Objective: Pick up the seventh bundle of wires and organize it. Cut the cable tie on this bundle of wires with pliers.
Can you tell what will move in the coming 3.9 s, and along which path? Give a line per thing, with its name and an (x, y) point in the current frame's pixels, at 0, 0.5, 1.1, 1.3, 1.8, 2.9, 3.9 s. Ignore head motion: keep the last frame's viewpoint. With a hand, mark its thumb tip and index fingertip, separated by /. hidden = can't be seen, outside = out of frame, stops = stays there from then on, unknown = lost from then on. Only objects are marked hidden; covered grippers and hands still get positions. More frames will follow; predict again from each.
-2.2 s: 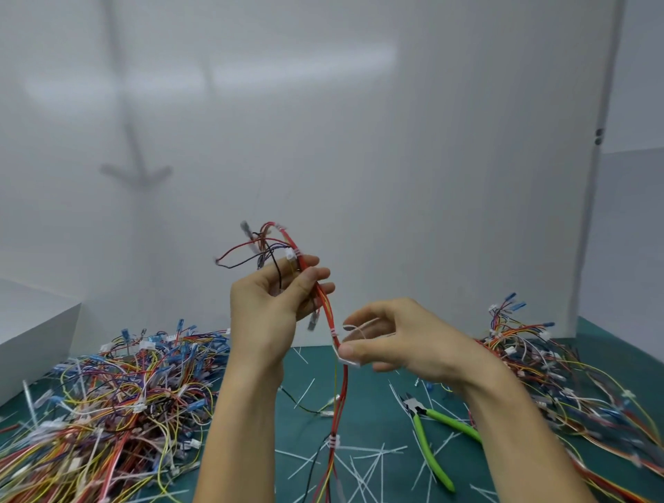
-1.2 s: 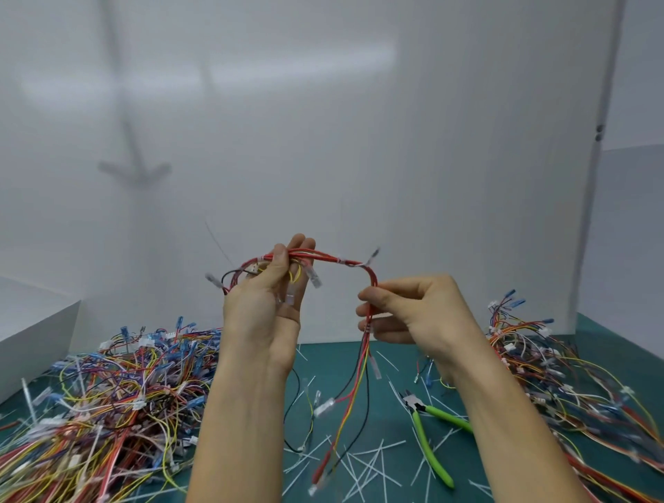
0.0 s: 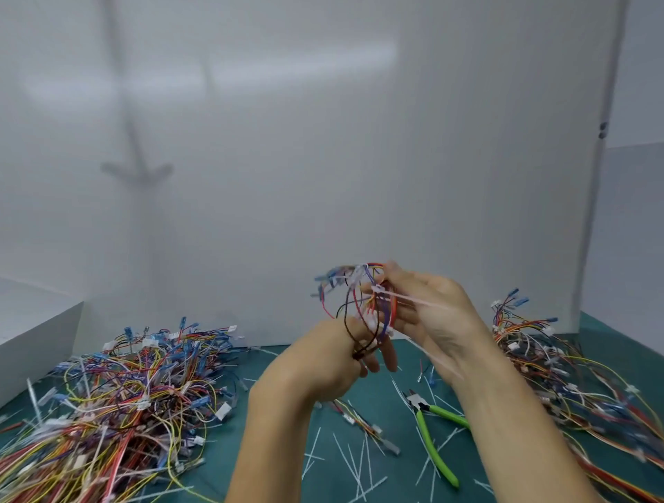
multicolored wire bundle with connectors: (376, 306) (353, 307) (323, 326) (333, 330) (333, 331) (317, 309) (326, 311)
green-handled cutting pliers: (431, 423) (431, 423) (431, 423) (426, 426) (381, 338) (363, 300) (367, 306)
left hand: (351, 355)/(394, 362) (263, 304)/(298, 282) (319, 282)/(317, 268) (333, 289)/(331, 278) (330, 297)/(324, 272) (312, 271)/(295, 229) (328, 276)/(318, 234)
right hand: (384, 263)/(370, 282) (358, 317)/(357, 298) (425, 369)/(411, 362) (442, 391)/(429, 382) (385, 333)/(386, 325) (344, 290)/(342, 319) (350, 296)/(358, 334)

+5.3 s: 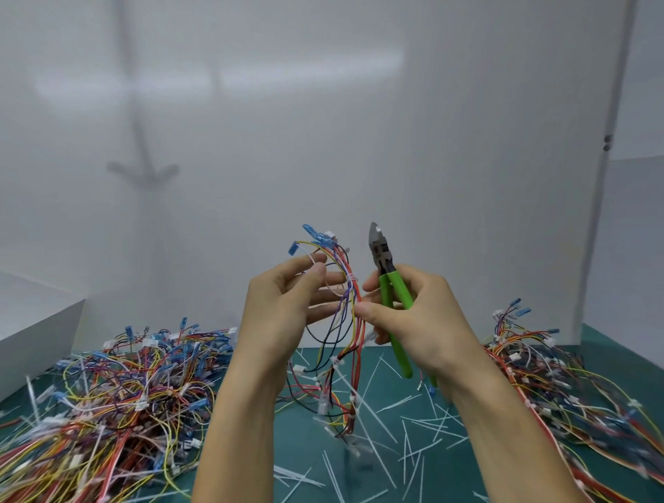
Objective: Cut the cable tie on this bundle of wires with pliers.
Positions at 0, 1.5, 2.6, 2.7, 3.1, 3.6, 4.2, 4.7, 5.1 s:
multicolored wire bundle with connectors: (353, 327) (370, 338) (342, 305) (341, 305) (337, 303) (342, 307) (340, 313) (353, 316) (350, 315)
green-handled cutting pliers: (394, 290) (411, 283) (376, 310) (375, 310) (375, 307) (378, 309) (394, 300) (394, 313) (400, 318)
left hand: (322, 265)/(329, 256) (353, 328)/(363, 325) (326, 283)/(333, 279) (325, 281)/(333, 275) (319, 281)/(325, 272) (324, 284)/(328, 275) (303, 283)/(318, 278) (340, 307)/(337, 267) (341, 299)/(329, 267)
right hand: (352, 306)/(362, 293) (373, 277)/(386, 279) (349, 301)/(368, 321) (347, 300)/(366, 322) (346, 300)/(364, 321) (349, 301)/(369, 326) (392, 253)/(368, 305) (364, 301)/(388, 331) (368, 310)/(386, 328)

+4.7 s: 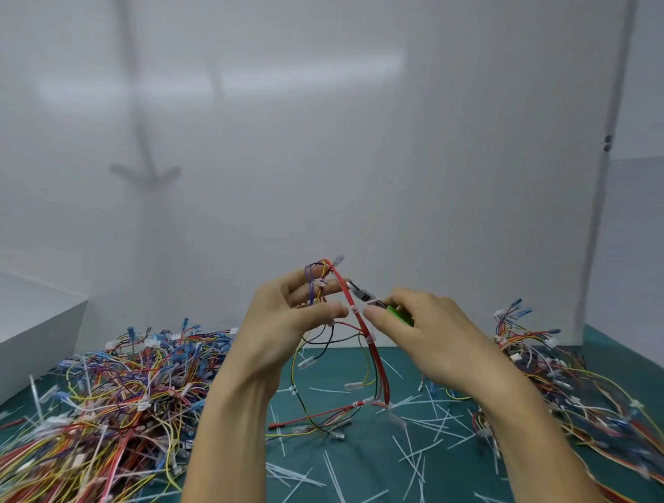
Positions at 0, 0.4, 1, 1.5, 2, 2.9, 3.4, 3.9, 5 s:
multicolored wire bundle with connectors: (353, 316) (350, 316) (346, 315) (344, 320) (365, 327) (370, 330) (338, 330) (341, 330) (347, 324)
green-handled cutting pliers: (394, 313) (399, 319) (395, 319) (386, 309) (395, 305) (417, 283) (395, 329) (391, 333) (400, 312)
left hand: (341, 308)/(337, 267) (341, 299)/(330, 268) (336, 295)/(319, 262) (340, 311)/(331, 261) (338, 265)/(363, 281) (384, 319)/(383, 317) (335, 290)/(341, 286) (340, 286)/(347, 278) (341, 291)/(326, 261)
right hand: (364, 302)/(388, 331) (368, 310)/(386, 329) (362, 311)/(378, 328) (370, 288)/(372, 328) (355, 321)/(364, 317) (382, 277)/(379, 273) (371, 293)/(370, 335) (366, 297)/(368, 341) (361, 321)/(372, 323)

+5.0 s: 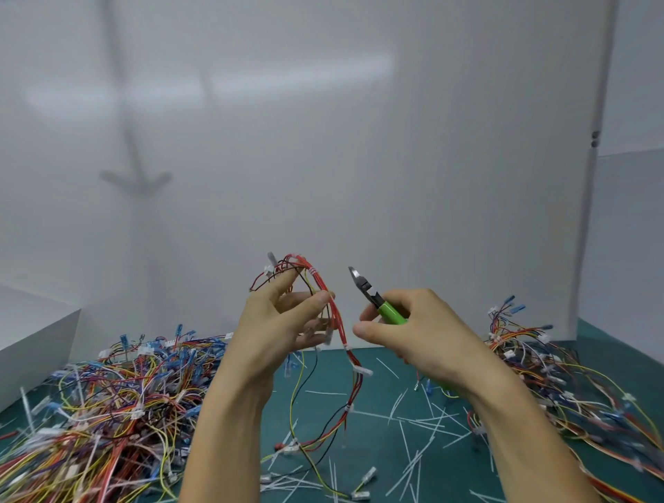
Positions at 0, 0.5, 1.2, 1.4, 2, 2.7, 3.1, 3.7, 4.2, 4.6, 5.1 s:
multicolored wire bundle with connectors: (338, 327) (336, 320) (327, 316) (327, 317) (332, 324) (366, 323) (361, 322) (319, 310) (325, 315) (325, 317) (367, 357)
green-handled cutting pliers: (390, 313) (415, 287) (370, 332) (371, 334) (379, 343) (401, 287) (400, 288) (381, 328) (375, 331) (389, 336) (413, 305)
left hand: (331, 293)/(316, 264) (348, 326)/(292, 250) (322, 300)/(265, 258) (326, 304)/(269, 258) (330, 307)/(274, 257) (382, 384)/(369, 374) (364, 349)/(360, 349) (320, 293)/(320, 290) (323, 296)/(323, 292) (330, 303)/(328, 297) (343, 377)/(339, 354)
right hand: (351, 323)/(364, 325) (382, 280)/(383, 287) (343, 313)/(351, 341) (344, 314)/(353, 346) (350, 301)/(354, 344) (366, 279)/(373, 292) (364, 273)/(366, 288) (352, 313)/(376, 343) (345, 313)/(368, 355) (360, 293)/(366, 342) (381, 298)/(386, 313)

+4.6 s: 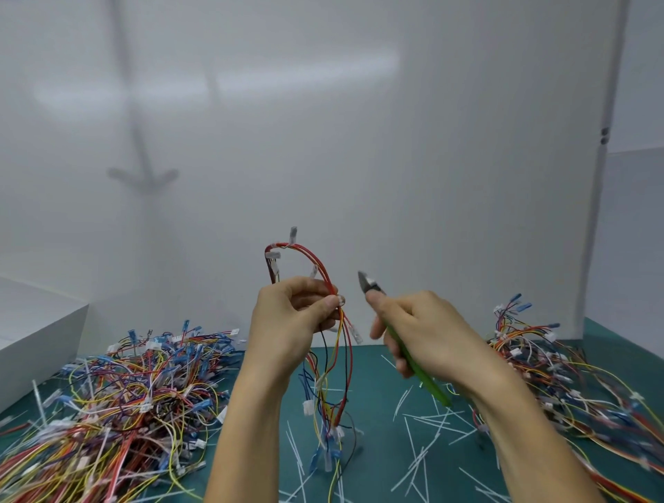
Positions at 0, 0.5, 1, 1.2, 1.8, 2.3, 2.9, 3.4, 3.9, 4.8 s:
multicolored wire bundle with connectors: (332, 313) (374, 353) (381, 362) (380, 364) (390, 366) (382, 332) (342, 382) (346, 371) (347, 376) (359, 381)
green-handled cutting pliers: (396, 332) (420, 301) (429, 299) (427, 300) (436, 301) (448, 300) (367, 340) (375, 335) (376, 336) (400, 314)
left hand: (337, 300)/(335, 293) (349, 373)/(345, 350) (335, 474)/(327, 482) (321, 448)/(326, 464) (335, 379)/(330, 388) (303, 334)/(301, 314) (321, 311)/(316, 307) (323, 306)/(318, 300) (327, 305)/(323, 295) (291, 392)/(293, 399)
right hand: (368, 289)/(373, 338) (388, 294)/(393, 310) (397, 283)/(401, 302) (397, 286)/(401, 304) (403, 286)/(410, 302) (419, 284)/(422, 302) (341, 344)/(358, 356) (359, 337)/(376, 345) (354, 342)/(373, 351) (375, 309)/(375, 316)

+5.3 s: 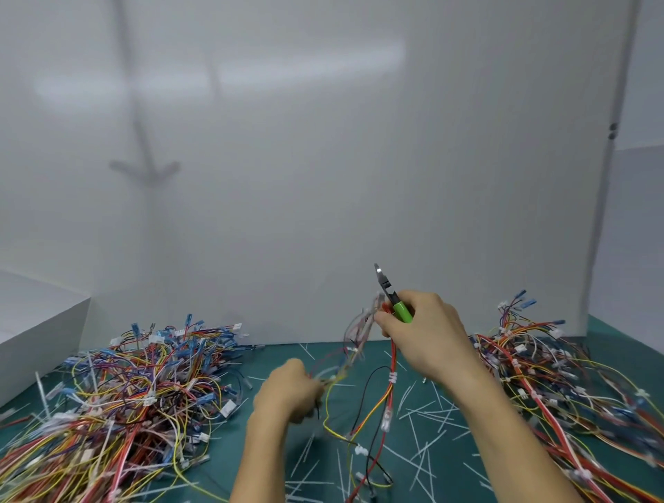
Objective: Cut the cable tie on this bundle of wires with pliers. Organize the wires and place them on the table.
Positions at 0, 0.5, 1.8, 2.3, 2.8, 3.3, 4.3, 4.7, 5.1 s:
multicolored wire bundle with connectors: (363, 358) (325, 255) (404, 311) (403, 309) (434, 288) (445, 293) (385, 289) (352, 275) (384, 266)
green-handled cutting pliers: (404, 312) (435, 344) (423, 420) stops
left hand: (319, 390)/(313, 398) (222, 258)/(213, 263) (334, 267)/(329, 246) (336, 260)/(342, 253) (340, 319)/(349, 311) (338, 324)/(346, 328) (390, 302)/(384, 230) (342, 255)/(302, 217) (314, 237)/(325, 253)
right hand: (376, 307)/(385, 322) (410, 298)/(413, 342) (375, 263)/(363, 268) (374, 260)/(367, 263) (440, 227)/(423, 233) (456, 222)/(438, 226) (405, 251)/(394, 234) (367, 331)/(361, 329) (381, 283)/(378, 281)

